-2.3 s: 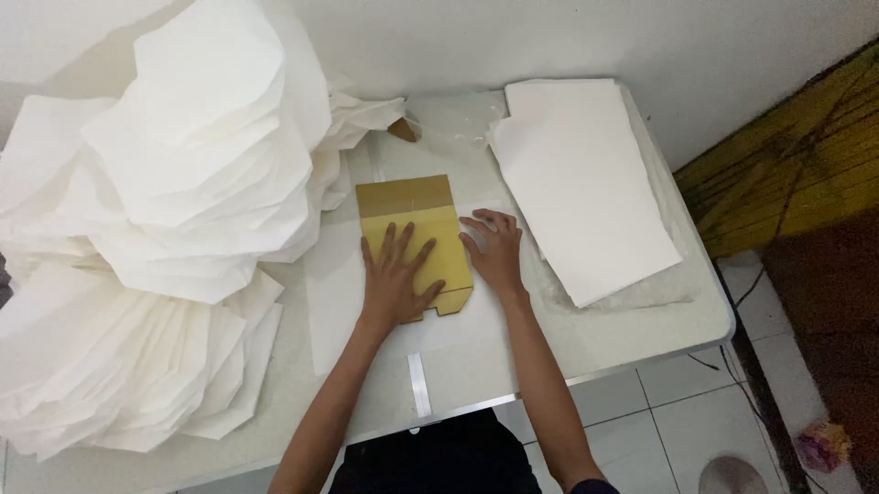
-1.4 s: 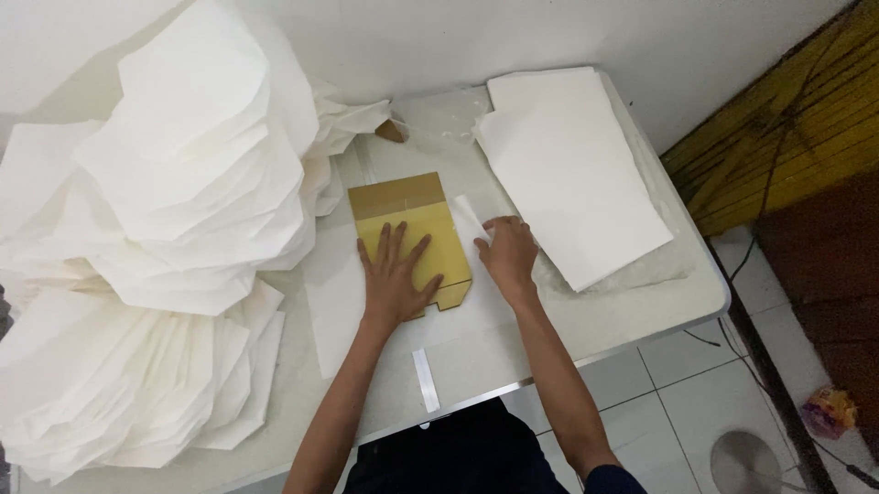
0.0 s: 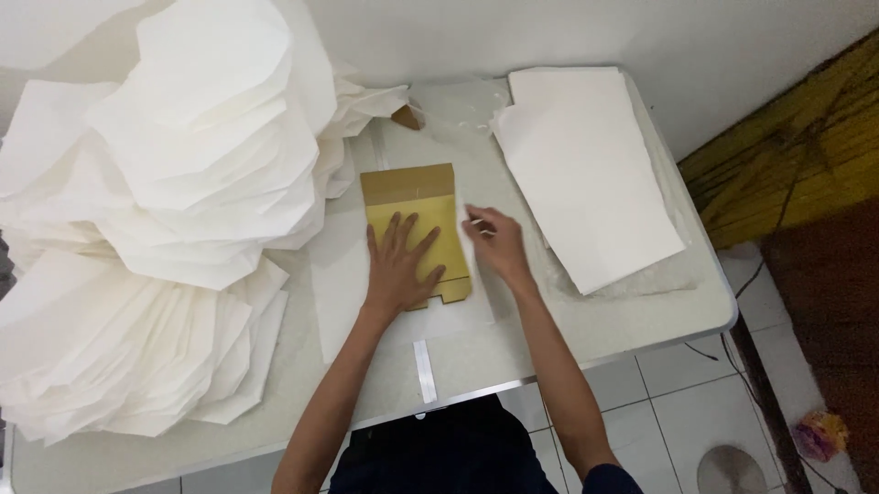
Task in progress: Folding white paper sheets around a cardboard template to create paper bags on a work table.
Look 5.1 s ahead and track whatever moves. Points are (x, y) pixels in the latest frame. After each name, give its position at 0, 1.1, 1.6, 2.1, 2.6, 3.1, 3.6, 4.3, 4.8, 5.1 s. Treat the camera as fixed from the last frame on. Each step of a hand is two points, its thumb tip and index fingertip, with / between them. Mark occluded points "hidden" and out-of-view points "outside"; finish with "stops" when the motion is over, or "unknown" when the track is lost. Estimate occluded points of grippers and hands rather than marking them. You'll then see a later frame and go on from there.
white paper sheet: (415, 318) (437, 273) (441, 275) (434, 265) (435, 257) (438, 263) (440, 271) (438, 262) stops
left hand: (443, 268)/(439, 231) (408, 244)/(371, 209) (398, 233)/(375, 232) (391, 232)/(378, 240) (394, 231)/(376, 239) (394, 232)/(372, 229) (400, 234)/(385, 210) (438, 245)/(446, 220) (435, 247)/(435, 218) (435, 247)/(433, 217)
right hand: (462, 224)/(466, 208) (433, 256)/(433, 219) (435, 250)/(437, 228) (432, 250)/(427, 221) (428, 262)/(421, 229) (437, 248)/(435, 218) (445, 256)/(436, 221) stops

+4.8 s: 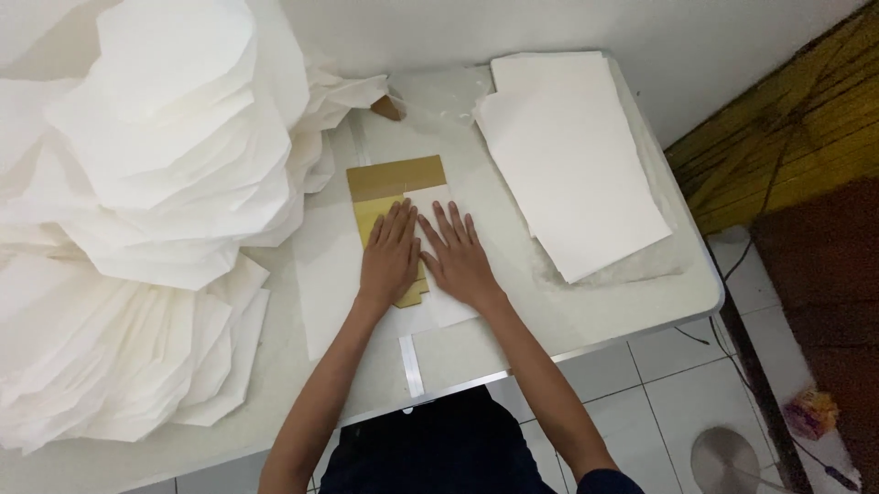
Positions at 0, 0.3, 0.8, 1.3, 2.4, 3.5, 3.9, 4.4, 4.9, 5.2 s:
white paper sheet: (420, 252) (420, 250) (420, 251) (427, 258) (434, 262) (437, 266) (438, 256) (441, 254) (439, 260) (438, 262)
left hand: (418, 240)/(416, 210) (417, 240)/(414, 209) (423, 236)/(413, 207) (442, 211)/(454, 199) (440, 212)/(450, 203) (454, 223)/(448, 201) (463, 223)/(447, 191) (466, 216)/(449, 186) (437, 202)/(446, 186) (440, 207)/(446, 190)
right hand: (421, 252)/(417, 217) (421, 251)/(416, 217) (421, 251)/(416, 216) (423, 249)/(426, 219) (469, 260)/(474, 257) (466, 300)/(478, 209) (470, 307)/(479, 224) (472, 307)/(476, 228) (445, 212)/(466, 151) (438, 214)/(445, 140)

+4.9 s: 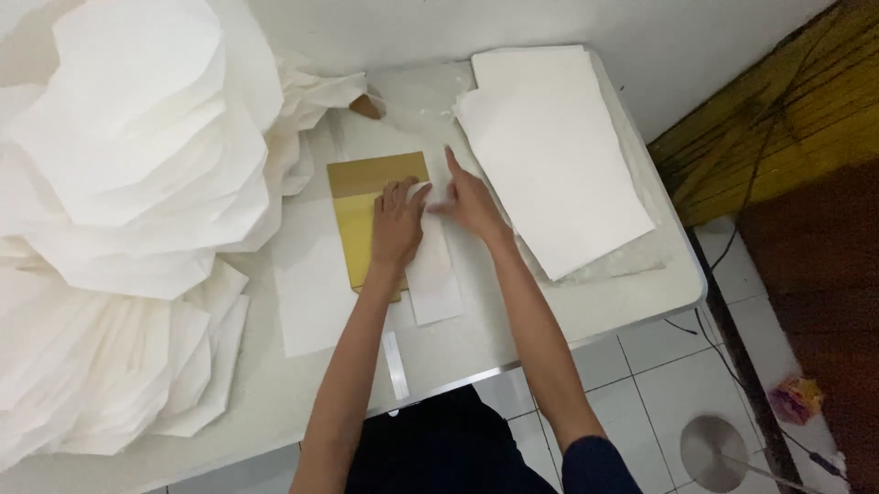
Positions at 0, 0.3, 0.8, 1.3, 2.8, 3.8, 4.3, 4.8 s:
yellow-brown cardboard template: (374, 226) (374, 226) (374, 226) (374, 226) (374, 226) (386, 223) (403, 216) (397, 163)
left hand: (420, 202)/(429, 186) (424, 207)/(429, 189) (443, 212)/(432, 187) (449, 215)/(431, 185) (427, 197)/(430, 177) (360, 266)/(335, 250) (351, 272)/(300, 223) (418, 238)/(413, 216)
right hand: (428, 212)/(448, 150) (421, 214)/(426, 139) (449, 294)/(443, 213) (455, 315)/(453, 228) (432, 266)/(447, 232) (421, 223)/(407, 208) (437, 218)/(422, 200) (438, 218)/(424, 198)

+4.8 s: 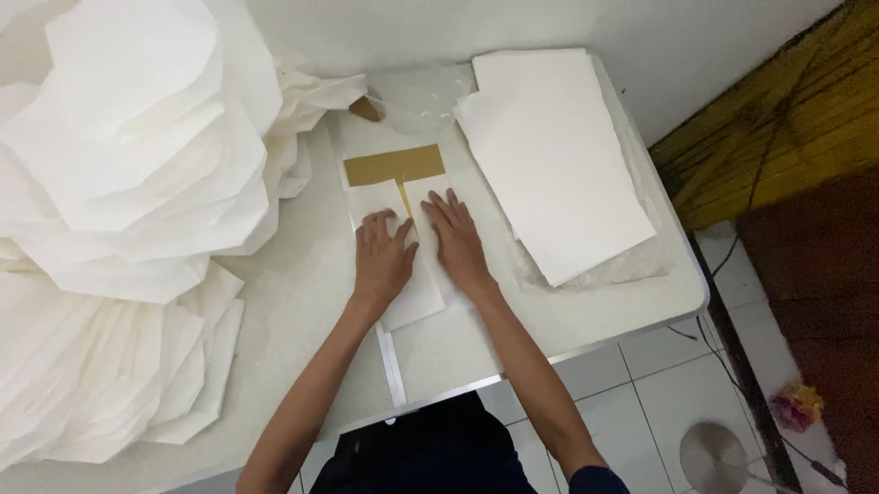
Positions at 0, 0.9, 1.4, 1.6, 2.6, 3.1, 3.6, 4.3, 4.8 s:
left hand: (415, 244)/(410, 221) (409, 246)/(400, 210) (412, 254)/(405, 214) (414, 257)/(407, 218) (414, 260)/(409, 222) stops
right hand: (435, 224)/(421, 203) (421, 230)/(406, 205) (417, 234)/(404, 209) (418, 234)/(408, 208) (418, 241)/(409, 212) (415, 213)/(404, 186) (406, 195)/(415, 177) (425, 242)/(417, 218) (426, 245)/(420, 215)

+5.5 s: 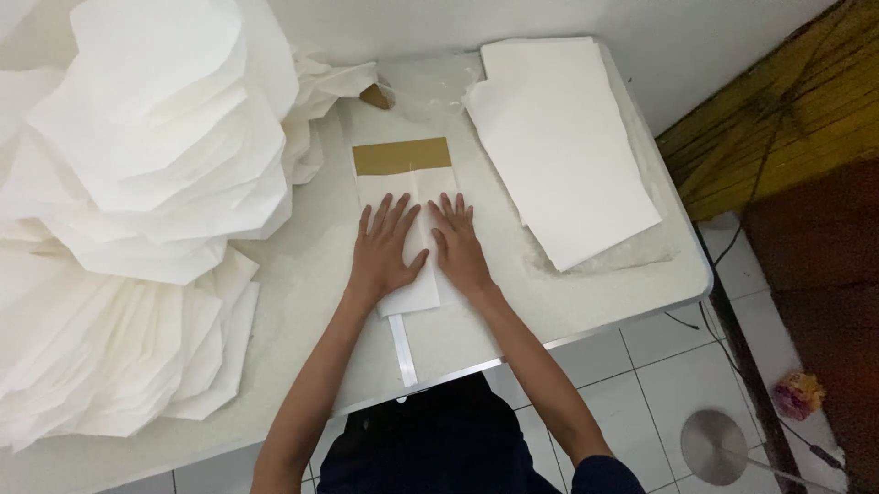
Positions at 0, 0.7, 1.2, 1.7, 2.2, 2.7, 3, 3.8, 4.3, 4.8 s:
left hand: (428, 251)/(419, 207) (407, 217)/(415, 184) (398, 206)/(394, 181) (410, 237)/(398, 202) (403, 236)/(396, 199) (385, 211)/(373, 180) (407, 268)/(410, 241) (423, 305)/(417, 256) (414, 296)/(415, 259) (404, 281)/(411, 253)
right hand: (434, 228)/(427, 202) (421, 259)/(415, 228) (423, 260)/(417, 227) (420, 227)/(414, 203) (408, 225)/(400, 197) (408, 226)/(400, 198) (436, 218)/(428, 193) (455, 306)/(434, 271) (442, 301)/(429, 268) (454, 290)/(427, 259)

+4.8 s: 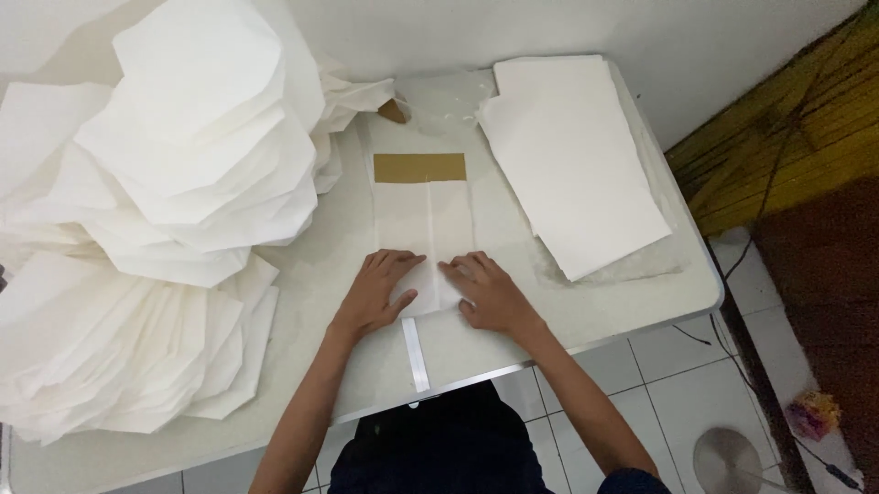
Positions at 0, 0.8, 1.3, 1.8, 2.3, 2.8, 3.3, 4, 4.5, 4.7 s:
left hand: (418, 288)/(425, 262) (417, 268)/(420, 266) (413, 260)/(412, 245) (416, 262)/(416, 258) (436, 267)/(448, 232) (437, 247)/(446, 240) (402, 268)/(410, 203) (405, 270)/(406, 214) (404, 266)/(394, 207) (406, 267)/(421, 220)
right hand: (466, 299)/(440, 268) (454, 270)/(440, 252) (443, 259)/(446, 220) (453, 261)/(453, 250) (449, 266)/(449, 251) (451, 268)/(450, 253) (446, 259)/(449, 254) (450, 248)/(450, 249) (443, 246)/(443, 240) (445, 246)/(452, 234)

